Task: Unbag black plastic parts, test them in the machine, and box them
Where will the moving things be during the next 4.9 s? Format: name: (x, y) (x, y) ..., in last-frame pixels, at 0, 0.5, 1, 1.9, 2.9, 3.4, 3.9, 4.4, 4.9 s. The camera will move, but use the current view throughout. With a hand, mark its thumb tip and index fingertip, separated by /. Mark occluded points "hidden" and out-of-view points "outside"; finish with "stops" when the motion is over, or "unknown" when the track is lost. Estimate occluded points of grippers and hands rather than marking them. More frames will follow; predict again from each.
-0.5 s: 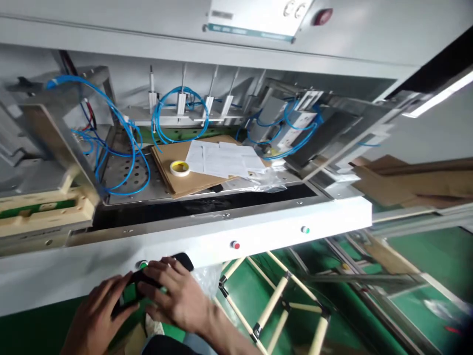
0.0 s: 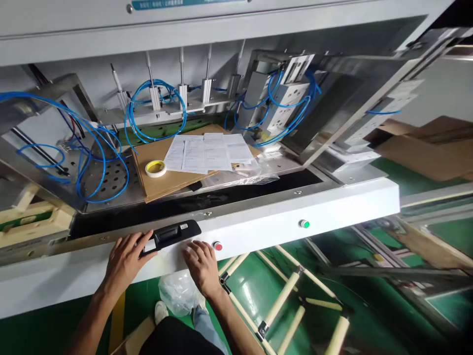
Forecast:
long black plastic part: (170, 237) (177, 233) (177, 232) (159, 233) (167, 233) (174, 235) (169, 237) (172, 237) (172, 247)
left hand: (153, 248)/(151, 231) (160, 243)/(161, 227) (162, 241)/(163, 225) (129, 242)/(132, 245) (140, 245)/(138, 233) (161, 247)/(161, 231) (159, 245)/(160, 230) (157, 249)/(156, 233) (158, 246)/(156, 256)
right hand: (187, 254)/(180, 249) (190, 253)/(184, 249) (190, 251)/(184, 248) (184, 230)/(181, 232) (165, 224)/(165, 225) (160, 246)/(157, 232) (171, 241)/(163, 237) (165, 233)/(164, 229) (173, 248)/(174, 248)

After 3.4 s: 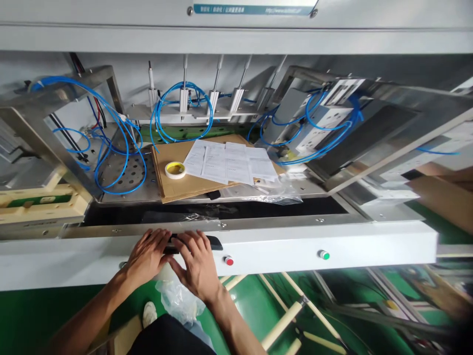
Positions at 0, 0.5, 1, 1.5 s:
long black plastic part: (186, 243) (181, 244) (182, 244) (183, 254)
left hand: (169, 252)/(170, 234) (168, 249)/(171, 234) (164, 252)/(166, 236) (169, 251)/(164, 260)
right hand: (171, 251)/(170, 237) (181, 248)/(173, 242) (175, 238)/(175, 234) (184, 256)/(183, 255)

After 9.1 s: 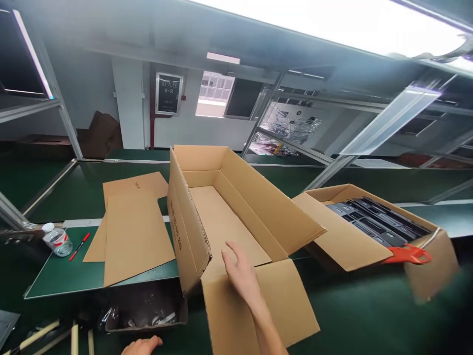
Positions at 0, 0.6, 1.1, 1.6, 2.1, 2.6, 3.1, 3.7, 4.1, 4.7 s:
red and black marker: (80, 247) (80, 247) (80, 247) (75, 235) (110, 259) (130, 247) (116, 265) (116, 265) (120, 262) (111, 248)
red marker cap: (72, 257) (72, 257) (72, 257) (86, 266) (101, 276) (92, 259) (107, 253) (107, 252) (106, 251) (90, 269)

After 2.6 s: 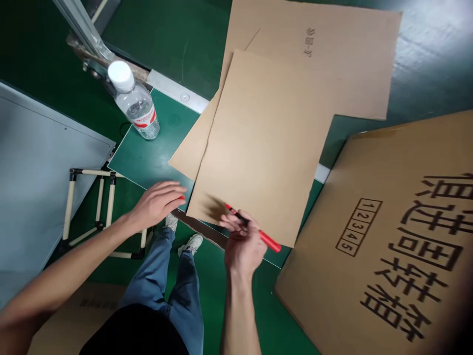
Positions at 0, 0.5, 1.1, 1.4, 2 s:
red and black marker: (252, 228) (211, 225) (211, 225) (220, 230) (234, 259)
red marker cap: (182, 199) (201, 188) (201, 187) (201, 186) (177, 241)
left hand: (182, 199)/(183, 200) (202, 188)/(204, 188) (202, 187)/(204, 187) (202, 186)/(203, 185) (182, 241)/(183, 238)
right hand: (257, 215)/(245, 214) (203, 207)/(205, 218) (202, 208)/(204, 219) (210, 209)/(213, 220) (207, 233)/(212, 244)

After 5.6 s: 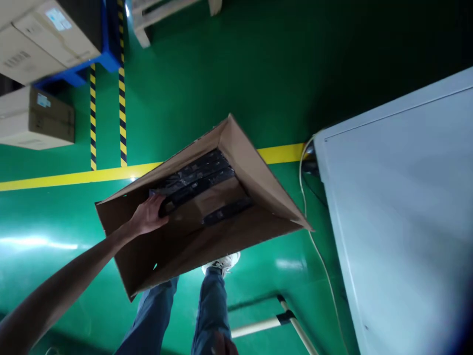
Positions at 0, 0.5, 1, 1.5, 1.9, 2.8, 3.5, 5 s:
long black plastic part: (183, 193) outside hidden hidden hidden hidden hidden hidden
clear plastic sleeve: (177, 185) (128, 283) hidden hidden hidden hidden hidden hidden
left hand: (165, 215)/(167, 198) outside/(93, 339) unknown

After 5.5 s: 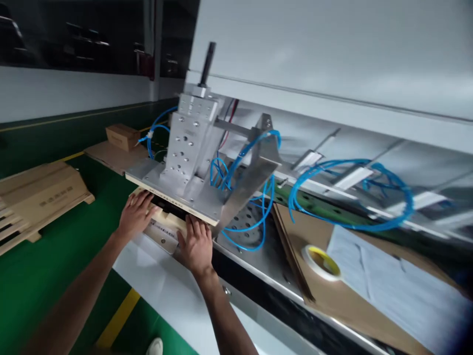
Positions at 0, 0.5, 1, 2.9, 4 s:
left hand: (155, 204)/(155, 193) outside/(183, 343) outside outside/(193, 342) outside
right hand: (180, 229)/(185, 215) outside outside unknown

